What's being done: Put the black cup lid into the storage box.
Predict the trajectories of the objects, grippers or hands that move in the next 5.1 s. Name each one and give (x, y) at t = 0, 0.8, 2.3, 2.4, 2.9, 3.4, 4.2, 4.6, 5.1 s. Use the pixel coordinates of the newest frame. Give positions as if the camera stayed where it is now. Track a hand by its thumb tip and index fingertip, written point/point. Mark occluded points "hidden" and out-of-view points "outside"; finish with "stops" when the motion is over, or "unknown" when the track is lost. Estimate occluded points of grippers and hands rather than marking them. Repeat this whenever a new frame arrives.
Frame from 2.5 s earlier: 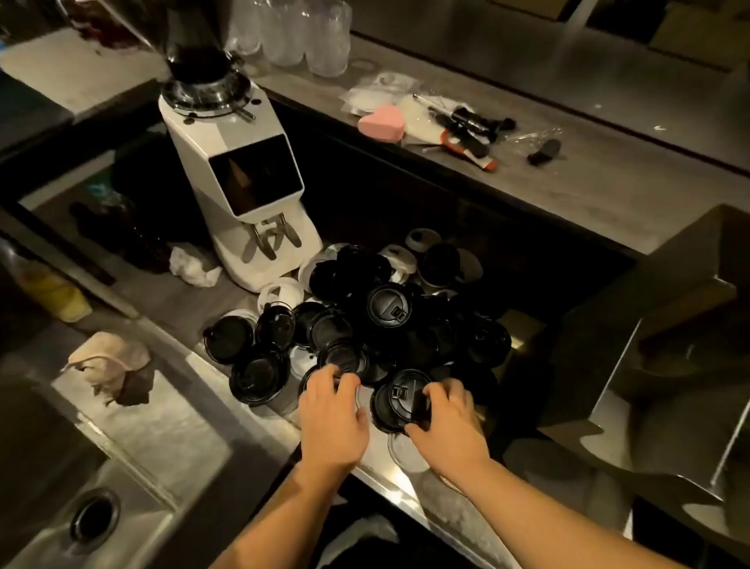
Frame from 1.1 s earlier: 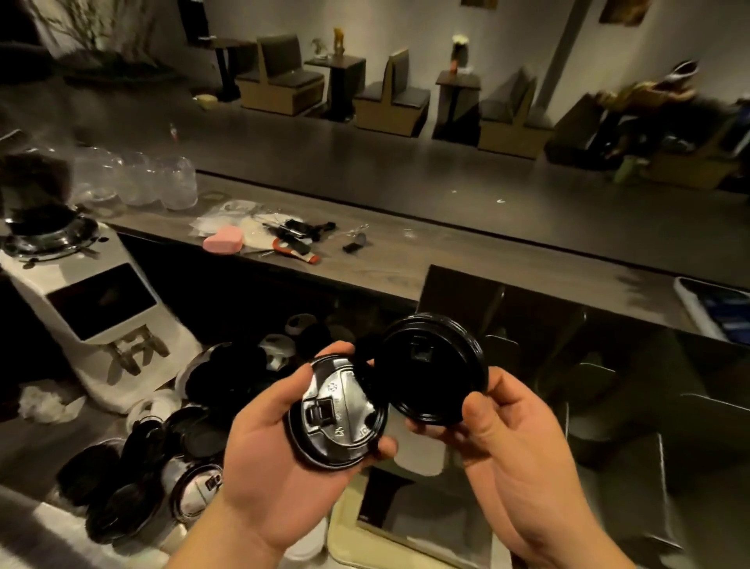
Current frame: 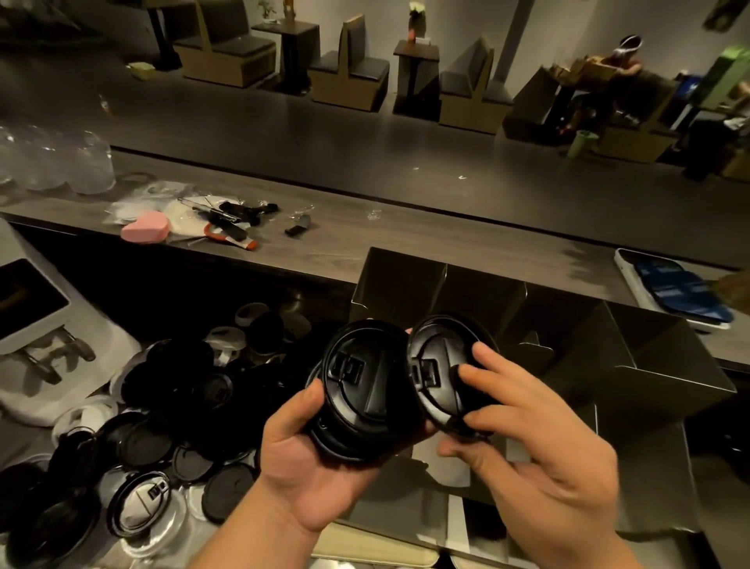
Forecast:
stack of black flip-tab cup lids: (361, 393) (397, 410) (431, 415) (402, 402) (347, 415) (349, 427) (361, 426) (367, 426) (367, 426)
black flip-tab cup lid: (451, 375) (483, 389) (443, 417) (412, 403) (348, 415) (349, 427) hidden hidden hidden
left hand: (340, 365)/(386, 354) (387, 349)/(464, 367) (397, 383)/(424, 380) (337, 362)/(353, 367) (301, 404)/(298, 406) (306, 411)/(301, 409) (203, 413)/(200, 413) (223, 524)/(235, 455) (228, 515)/(230, 449)
right hand: (442, 431)/(454, 414) (543, 352)/(501, 331) (408, 472)/(426, 357) (381, 458)/(395, 346) (355, 442)/(358, 383) (355, 456)/(350, 381) (305, 393)/(301, 394) (255, 537)/(270, 501) (242, 547)/(259, 484)

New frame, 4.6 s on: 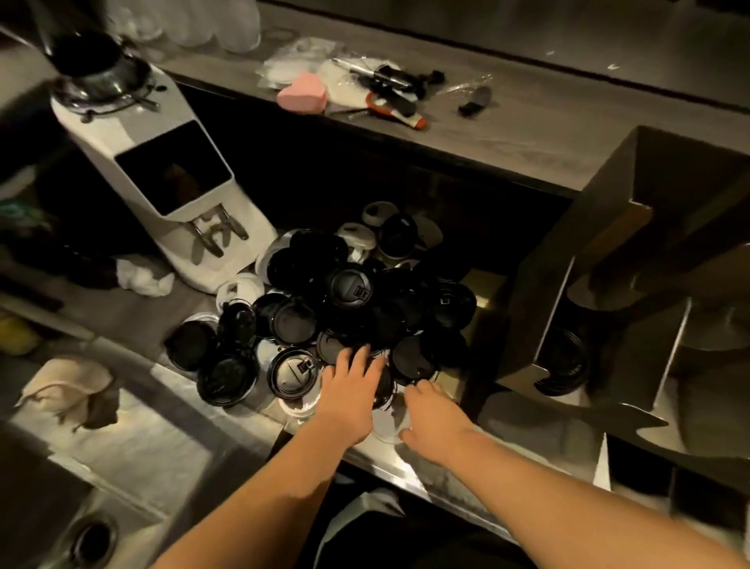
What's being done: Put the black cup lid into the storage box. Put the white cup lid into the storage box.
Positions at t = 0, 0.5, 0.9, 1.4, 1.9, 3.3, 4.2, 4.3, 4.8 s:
black sip cup lid: (380, 385) (376, 378) (383, 376) (449, 334) outside (714, 421) (654, 404) stops
white cup lid: (389, 422) (386, 417) (413, 398) (506, 421) outside outside hidden hidden hidden
left hand: (365, 409)/(376, 352) (374, 403)/(373, 346) (392, 409)/(380, 345) (469, 393)/(444, 289) outside (673, 410)/(716, 360) outside (646, 370)/(658, 365) (336, 392)/(317, 347)
right hand: (399, 429)/(408, 400) (385, 433)/(397, 383) (407, 419)/(419, 366) (471, 488)/(505, 351) outside outside outside outside (381, 387)/(378, 376)

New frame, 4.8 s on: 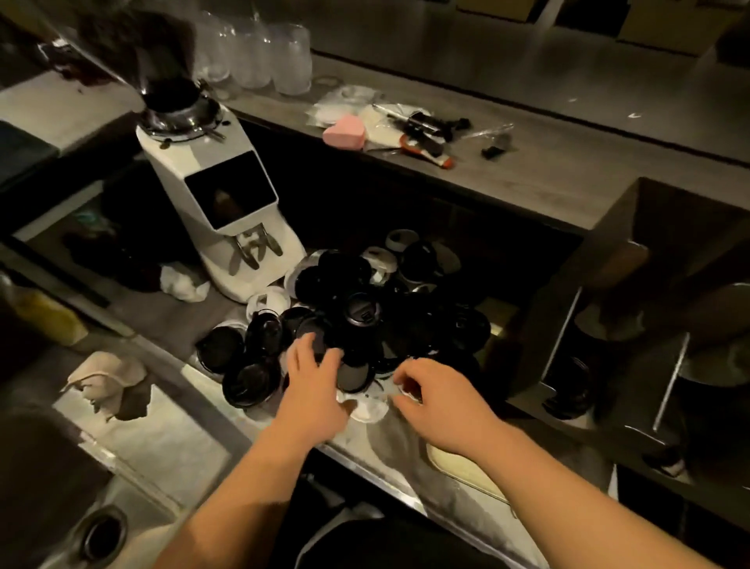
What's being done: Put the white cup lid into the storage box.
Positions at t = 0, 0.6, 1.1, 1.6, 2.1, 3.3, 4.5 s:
black sip cup lid: hidden hidden (413, 325) (400, 293) (541, 329) (694, 423) outside
black sip cup lid: hidden (357, 360) (339, 333) (326, 294) (429, 285) (710, 366) (698, 364)
black flip-tab cup lid: hidden hidden hidden (329, 251) (457, 222) (737, 276) (712, 288)
left hand: (353, 401)/(338, 357) (362, 375)/(357, 341) (356, 346)/(342, 313) (309, 280)/(333, 270) (405, 265)/(449, 236) outside/(684, 306) (643, 317)/(733, 329)
right hand: (398, 396)/(395, 386) (392, 343)/(397, 359) (390, 332)/(399, 341) (439, 296)/(424, 285) (499, 373)/(541, 281) (670, 432)/(695, 409) (739, 384)/outside

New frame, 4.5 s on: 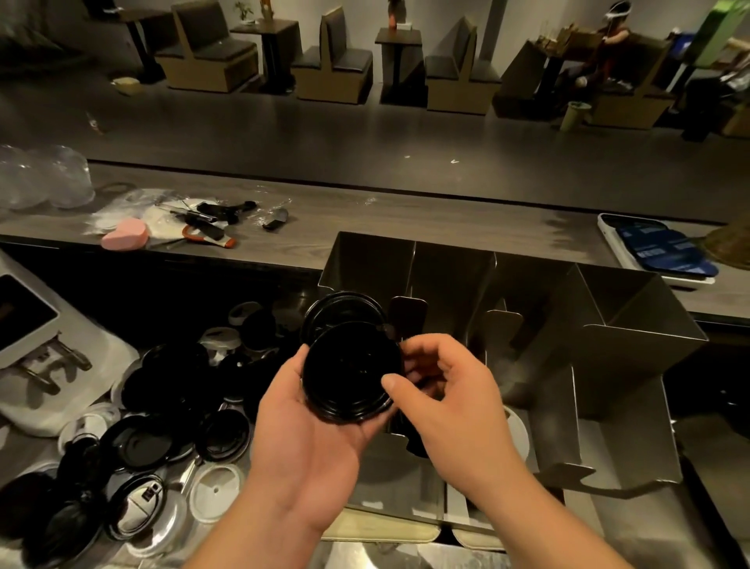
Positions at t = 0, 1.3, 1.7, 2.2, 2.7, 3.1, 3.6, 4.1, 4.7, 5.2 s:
black sip cup lid: (350, 372) (401, 349) (437, 382) (416, 415) (411, 413) (415, 406) (414, 412) (410, 415) (421, 428) hidden
black flip-tab cup lid: (346, 312) (338, 327) (294, 334) (308, 359) (303, 361) (294, 361) (299, 368) (297, 373) (298, 380) (317, 368)
left hand: (311, 347)/(363, 339) (314, 325)/(341, 327) (271, 353)/(293, 342) (278, 364)/(300, 370) (274, 361)/(294, 364) (263, 360)/(284, 361) (270, 366)/(289, 368) (268, 370)/(288, 371) (269, 382)/(289, 384) (289, 372)/(311, 388)
right hand: (382, 377)/(391, 347) (386, 408)/(413, 298) (425, 416)/(442, 330) (422, 421)/(435, 398) (411, 426)/(428, 406) (404, 411)/(438, 396) (403, 419)/(431, 401) (415, 427)/(426, 402) (411, 380)/(424, 364) (304, 403)/(305, 325)

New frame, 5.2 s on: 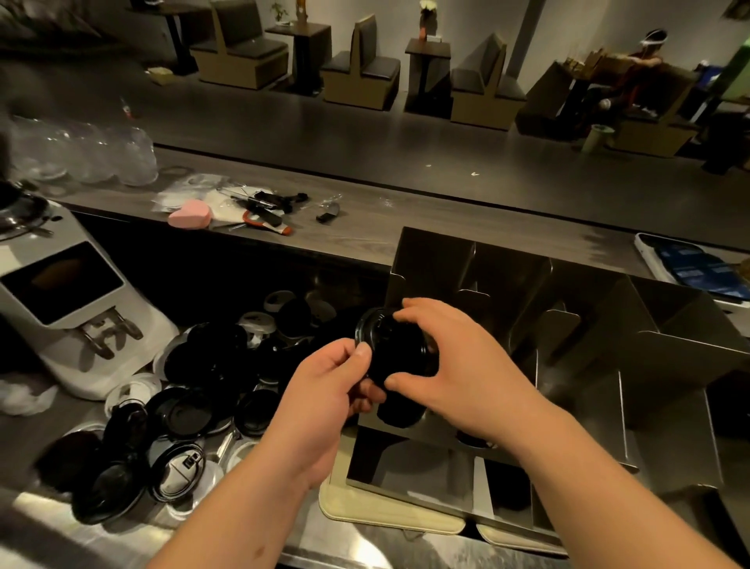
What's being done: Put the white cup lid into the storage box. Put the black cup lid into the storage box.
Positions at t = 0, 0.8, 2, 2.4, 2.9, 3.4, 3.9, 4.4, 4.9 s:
black flip-tab cup lid: (395, 346) (387, 386) (404, 397) stops
translucent white cup lid: hidden hidden hidden (254, 386) (309, 382) (524, 436) (641, 412) (534, 419) hidden
black sip cup lid: hidden hidden hidden (236, 378) (280, 369) (525, 426) (607, 422) (501, 382) (467, 362)
black flip-tab cup lid: hidden hidden hidden (229, 377) (265, 368) (511, 423) (588, 418) (481, 417) (448, 403)
left hand: (368, 347)/(385, 365) (326, 372)/(336, 371) (268, 431)/(270, 379) (245, 390)/(250, 348) (285, 400)/(291, 326) (556, 477)/(520, 377) (638, 447)/(591, 378) (508, 362)/(493, 354) (440, 338)/(482, 339)
right hand: (384, 376)/(385, 306) (394, 397)/(390, 370) (288, 470)/(290, 469) (243, 411)/(267, 366) (280, 435)/(307, 334) (519, 498)/(545, 372) (660, 461)/(654, 367) (552, 447)/(533, 374) (535, 455)/(513, 382)

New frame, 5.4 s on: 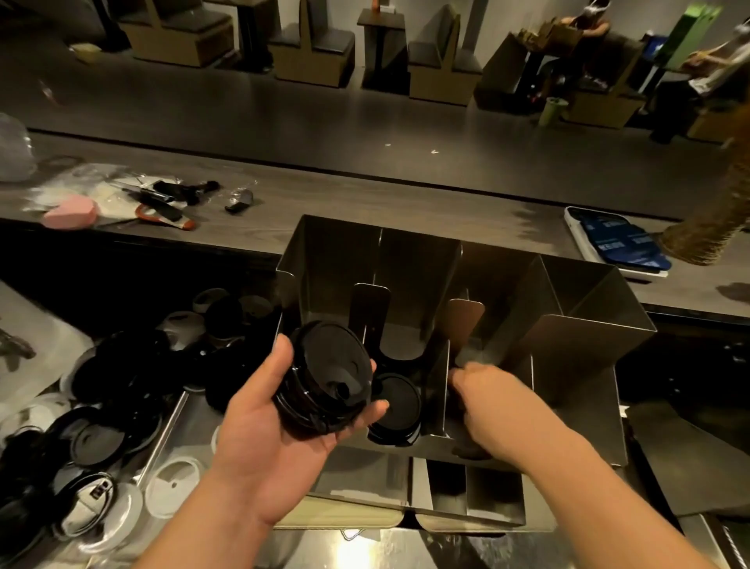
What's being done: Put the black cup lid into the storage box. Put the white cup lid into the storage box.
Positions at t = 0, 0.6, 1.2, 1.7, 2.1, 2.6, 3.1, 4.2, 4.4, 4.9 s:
black sip cup lid: (332, 370) (360, 352) (374, 385) (380, 396) (381, 398) (358, 406) hidden hidden hidden hidden
black flip-tab cup lid: (302, 408) (302, 405) (265, 375) (223, 366) (214, 372) (243, 369) (269, 347) (296, 389) (276, 392) hidden
white cup lid: (175, 487) (175, 487) (175, 487) (175, 487) (175, 487) (175, 487) (175, 487) (158, 479) (167, 413) (244, 367)
left hand: (304, 329)/(357, 341) (282, 340)/(346, 357) (251, 335)/(301, 321) (203, 329)/(275, 318) (196, 335)/(266, 321) (217, 330)/(271, 316) (197, 327)/(240, 307) (184, 491)/(194, 445) (195, 427)/(168, 385) (239, 341)/(252, 319)
right hand: (460, 403)/(438, 375) (357, 391)/(365, 318) (354, 380)/(386, 356) (379, 406)/(382, 362) (380, 412)/(377, 370) (347, 359)/(350, 337) (261, 389)/(267, 319) (290, 386)/(285, 352) (279, 375)/(277, 355) (216, 430)/(261, 328)

